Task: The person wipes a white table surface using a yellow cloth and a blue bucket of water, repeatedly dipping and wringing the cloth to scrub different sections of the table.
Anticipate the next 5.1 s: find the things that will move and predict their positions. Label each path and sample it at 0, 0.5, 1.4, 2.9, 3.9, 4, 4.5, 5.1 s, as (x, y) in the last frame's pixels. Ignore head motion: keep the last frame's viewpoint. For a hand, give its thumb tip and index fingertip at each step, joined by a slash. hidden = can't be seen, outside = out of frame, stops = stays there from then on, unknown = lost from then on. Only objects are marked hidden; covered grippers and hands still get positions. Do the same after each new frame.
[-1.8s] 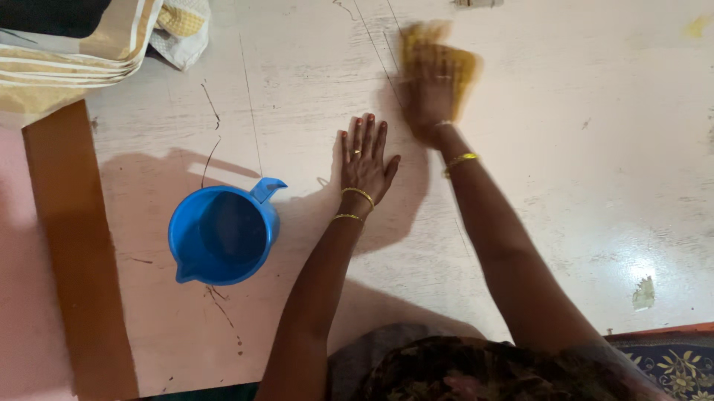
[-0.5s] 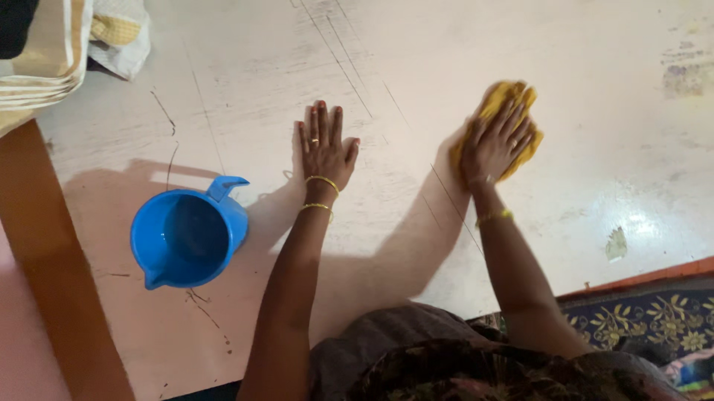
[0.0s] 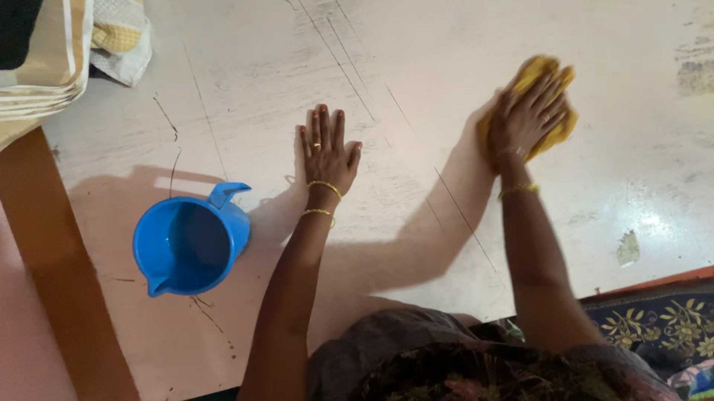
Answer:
blue plastic jug: (189, 243) (189, 243) (189, 243) (249, 182) (245, 181) (245, 184) (208, 230) (169, 236)
yellow cloth: (530, 109) (419, 54) (376, 130) (410, 189) (474, 191) (461, 196) (336, 139) (287, 270)
left hand: (360, 144)/(338, 111) (347, 145)/(329, 113) (261, 230)/(199, 212) (284, 214)/(288, 201) (294, 206)/(291, 210) (293, 207)/(291, 209) (253, 259)/(254, 258) (224, 258)/(218, 253)
right hand: (510, 87)/(553, 74) (381, 63)/(392, 27) (332, 143)/(348, 102) (383, 196)/(390, 161) (445, 196)/(459, 162) (423, 210)/(435, 171) (314, 161)/(301, 126) (276, 316)/(247, 296)

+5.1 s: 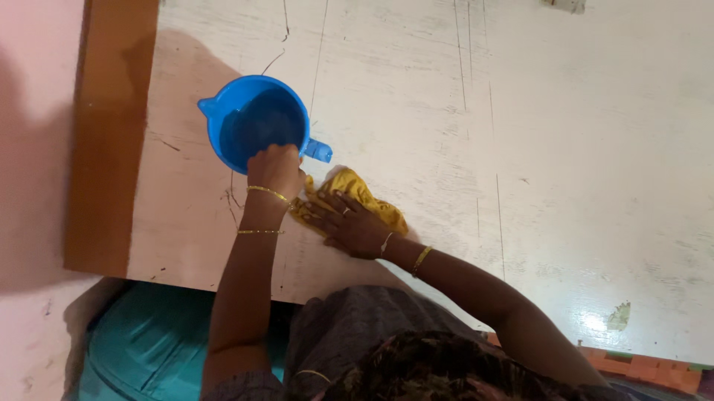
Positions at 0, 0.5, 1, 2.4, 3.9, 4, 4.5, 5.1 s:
blue plastic jug: (258, 126) (268, 123) (280, 122) (301, 115) (302, 115) (302, 114) (300, 117) (315, 106)
yellow cloth: (349, 206) (471, 133) (384, 136) (417, 211) (522, 228) (478, 227) (412, 148) (510, 165)
left hand: (298, 169)/(294, 162) (299, 169)/(298, 167) (308, 172)/(308, 167) (327, 151)/(323, 145) (332, 148)/(322, 145) (332, 148)/(323, 144) (330, 152)/(322, 147) (338, 150)/(338, 148)
right hand: (322, 243)/(304, 213) (444, 127)/(462, 97) (356, 160)/(342, 131) (394, 221)/(398, 191) (490, 211)/(527, 197) (443, 220)/(470, 198) (386, 151)/(393, 119) (477, 161)/(504, 132)

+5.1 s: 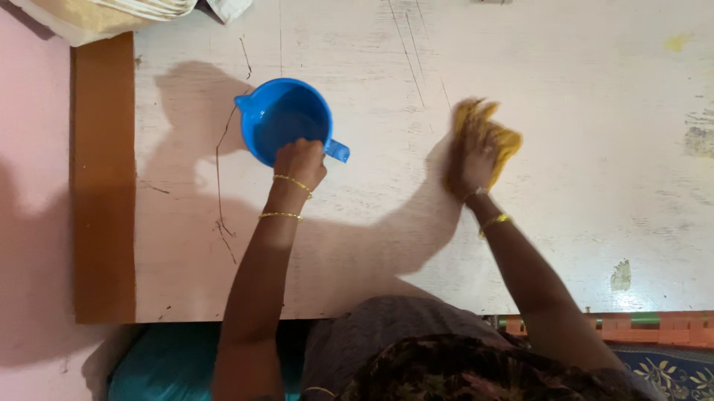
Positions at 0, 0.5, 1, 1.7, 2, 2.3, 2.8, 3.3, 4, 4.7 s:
blue plastic jug: (287, 123) (327, 116) (323, 117) (327, 121) (325, 120) (326, 121) (329, 119) stops
yellow cloth: (483, 145) (418, 164) (459, 133) (501, 95) (502, 144) (405, 135) (446, 63) (465, 157) (437, 71) (418, 151)
left hand: (317, 160)/(316, 158) (341, 160)/(345, 158) (346, 153)/(344, 158) (348, 156)/(348, 160) (349, 154)/(348, 160) (349, 156)/(349, 162) (351, 154)/(350, 159) (350, 154)/(350, 160) stops
right hand: (452, 147)/(471, 115) (398, 171)/(403, 141) (433, 135)/(436, 107) (478, 88)/(502, 60) (475, 128)/(505, 110) (381, 152)/(378, 117) (426, 73)/(433, 39) (446, 155)/(457, 132) (419, 76)/(418, 42) (396, 162)/(385, 129)

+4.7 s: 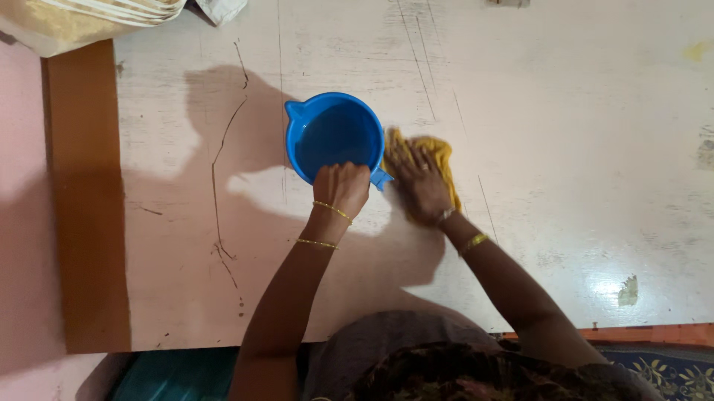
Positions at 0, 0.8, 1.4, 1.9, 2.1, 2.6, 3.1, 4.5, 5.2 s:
yellow cloth: (422, 173) (419, 176) (404, 119) (412, 113) (420, 169) (427, 100) (429, 108) (473, 65) (414, 169)
right hand: (398, 183)/(388, 149) (392, 190)/(384, 165) (379, 124)/(382, 90) (387, 118)/(391, 84) (400, 176)/(391, 143) (402, 100)/(411, 68) (399, 113)/(411, 81) (452, 53)/(471, 27) (386, 179)/(384, 146)

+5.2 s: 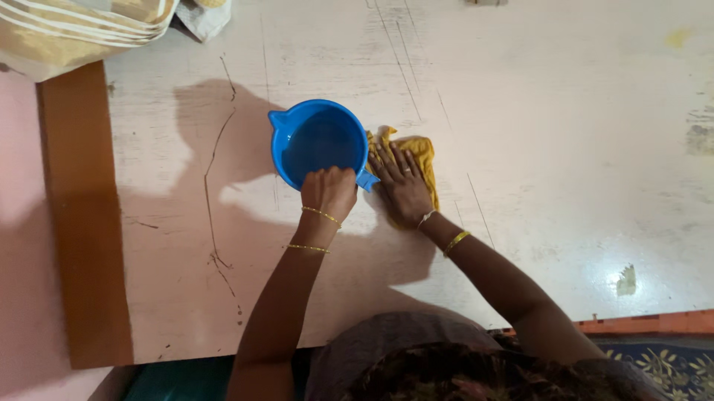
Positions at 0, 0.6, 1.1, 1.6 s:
yellow cloth: (403, 173) (427, 88) (417, 180) (452, 83)
right hand: (377, 185)/(371, 153) (396, 92)/(403, 57) (389, 193)/(388, 159) (423, 84)/(435, 50)

